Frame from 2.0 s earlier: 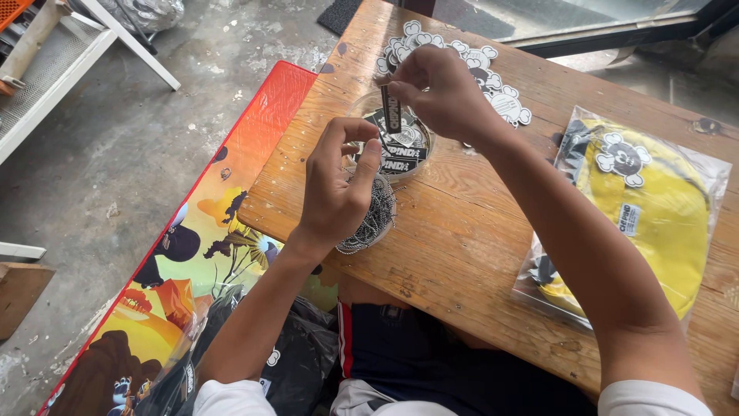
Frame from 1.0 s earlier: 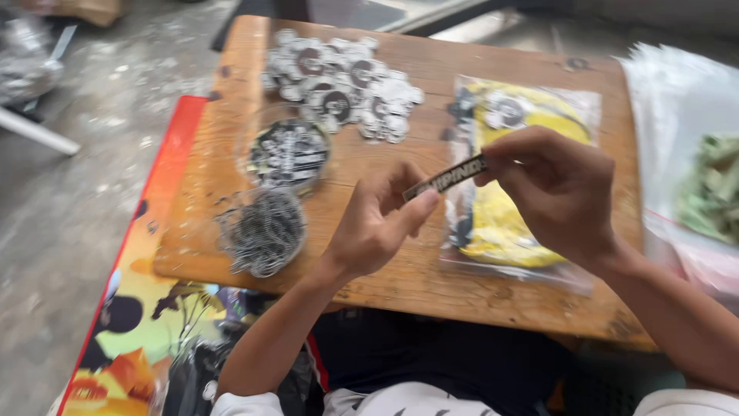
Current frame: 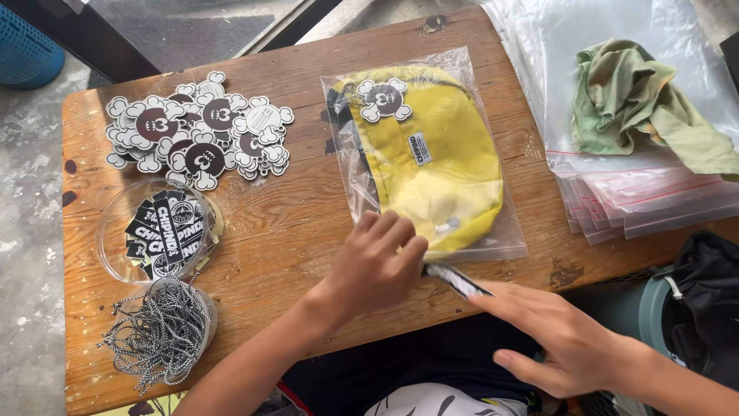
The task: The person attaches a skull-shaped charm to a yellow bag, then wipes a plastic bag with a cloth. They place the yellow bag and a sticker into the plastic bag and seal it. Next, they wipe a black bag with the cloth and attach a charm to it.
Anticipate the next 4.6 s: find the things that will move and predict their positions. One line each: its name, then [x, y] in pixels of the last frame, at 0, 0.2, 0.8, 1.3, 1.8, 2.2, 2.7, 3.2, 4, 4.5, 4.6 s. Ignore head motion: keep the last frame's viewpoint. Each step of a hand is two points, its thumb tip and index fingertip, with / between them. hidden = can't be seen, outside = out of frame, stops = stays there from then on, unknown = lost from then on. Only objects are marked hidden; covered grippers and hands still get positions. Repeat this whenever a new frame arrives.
black rectangular logo sticker: [457, 281] [429, 282] [404, 169] [415, 172] stops
left hand: [420, 244]/[411, 255] [412, 231]/[406, 240] [419, 252]/[420, 252] [417, 263]/[412, 245] [406, 258]/[407, 250] [416, 264]/[411, 260] [411, 262]/[410, 257] [410, 266]/[411, 259] [414, 267]/[413, 259] stops
right hand: [500, 354]/[476, 299] [465, 326]/[447, 293] [421, 232]/[421, 203] [473, 303]/[493, 312] [523, 238]/[526, 240] [536, 235]/[531, 243] [529, 237]/[531, 245] [524, 241]/[522, 241] [515, 241]/[514, 248] [504, 246]/[505, 249] [507, 245]/[508, 249]

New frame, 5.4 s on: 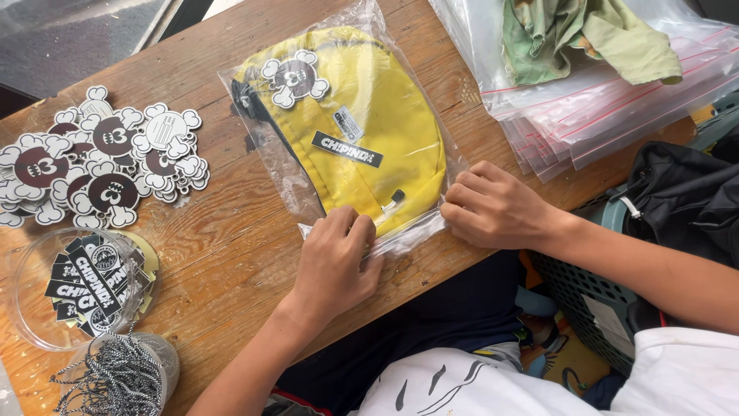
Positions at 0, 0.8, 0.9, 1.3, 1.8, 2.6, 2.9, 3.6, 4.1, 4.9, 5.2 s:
right hand: [447, 209]/[448, 212] [450, 207]/[451, 212] [450, 205]/[452, 212] [437, 210]/[441, 215] [431, 215]/[433, 220] [427, 222]/[427, 226] [420, 225]/[417, 227] [413, 225]/[413, 229] [409, 231]/[409, 233] [402, 236]/[397, 236] [393, 240]/[398, 238]

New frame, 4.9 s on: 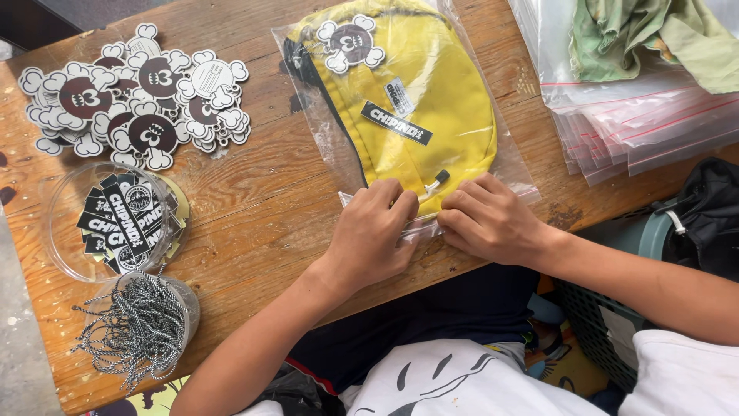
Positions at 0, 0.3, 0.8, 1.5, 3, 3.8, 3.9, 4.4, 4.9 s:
left hand: [416, 225]/[409, 217] [404, 238]/[411, 220] [398, 233]/[406, 214] [399, 235]/[407, 215] [385, 245]/[408, 218] [381, 259]/[407, 216] [382, 257]/[409, 215] [373, 241]/[413, 194] [373, 227]/[415, 184]
right hand: [440, 217]/[435, 217] [431, 221]/[436, 219] [434, 219]/[433, 219] [425, 220]/[424, 221] [418, 222]/[416, 223] [405, 228]/[406, 227] [403, 229]/[405, 229] [398, 230]/[398, 227] [396, 234]/[392, 232]

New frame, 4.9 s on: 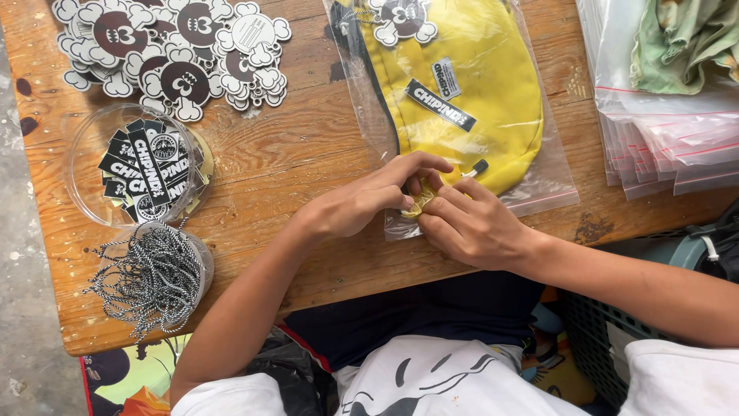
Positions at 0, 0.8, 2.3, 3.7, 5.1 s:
clear zip bag containing yellow pouch: [447, 95] [427, 130] [464, 162] [469, 163] [460, 158]
left hand: [405, 209]/[453, 172] [434, 201]/[423, 174] [483, 158]/[494, 83] [449, 155]/[453, 94] [483, 231]/[461, 212]
right hand: [423, 221]/[420, 218] [434, 85]/[459, 59] [440, 206]/[481, 94] [430, 234]/[451, 146] [377, 94]/[392, 98]

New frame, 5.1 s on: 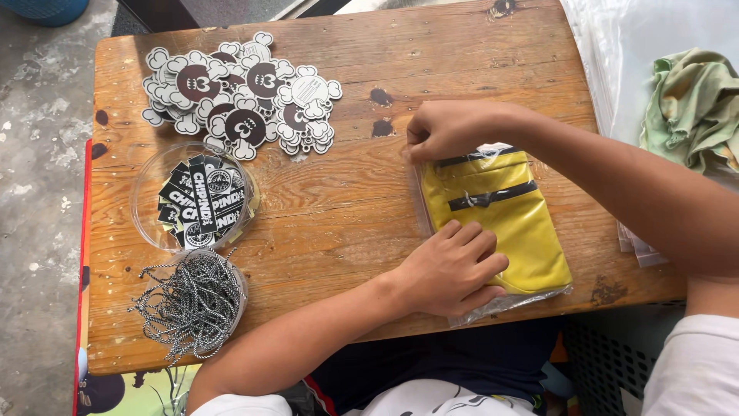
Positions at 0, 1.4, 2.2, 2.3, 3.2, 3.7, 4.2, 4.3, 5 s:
clear zip bag containing yellow pouch: [487, 220] [464, 240] outside outside outside hidden hidden hidden hidden
left hand: [507, 289]/[486, 269] [392, 214]/[389, 213] outside outside outside outside outside outside outside
right hand: [414, 157]/[426, 160] [403, 211]/[418, 135] [271, 305]/[273, 312] [313, 294]/[311, 295] [424, 410]/[398, 388] outside outside outside outside

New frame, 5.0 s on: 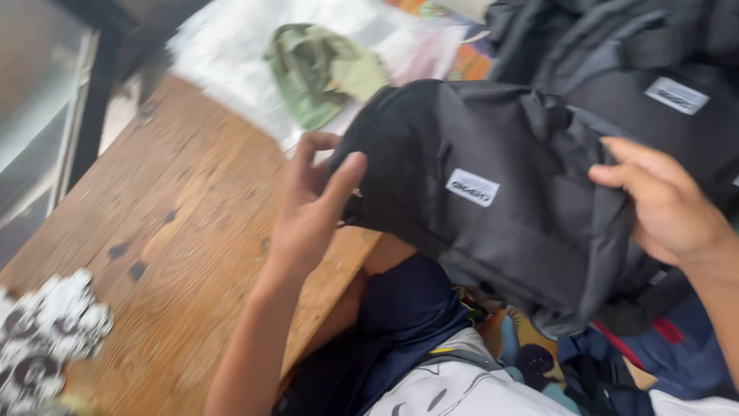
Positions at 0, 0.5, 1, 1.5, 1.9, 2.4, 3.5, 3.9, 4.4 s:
black pouch with white label: [491, 196] [210, 253] [216, 253] [216, 253] [216, 253] [216, 253] [215, 257] stops
light green cloth: [321, 74] [321, 74] [304, 76] [253, 140] [190, 242] [287, 277] [227, 235] [325, 266] [262, 226]
left hand: [357, 157]/[344, 156] [141, 277]/[70, 276] [172, 285]/[153, 265] [174, 291]/[150, 284] [183, 291]/[156, 280] [183, 292]/[157, 282] [181, 273]/[186, 282] [178, 274]/[186, 281] [211, 270]/[184, 250]
right hand: [594, 171]/[571, 155] [280, 248]/[290, 225] [277, 110]/[291, 43] [252, 137]/[245, 134] [174, 249]/[151, 244] [254, 309]/[230, 312] [194, 256]/[186, 249] [290, 296]/[272, 307] [252, 244]/[205, 240]

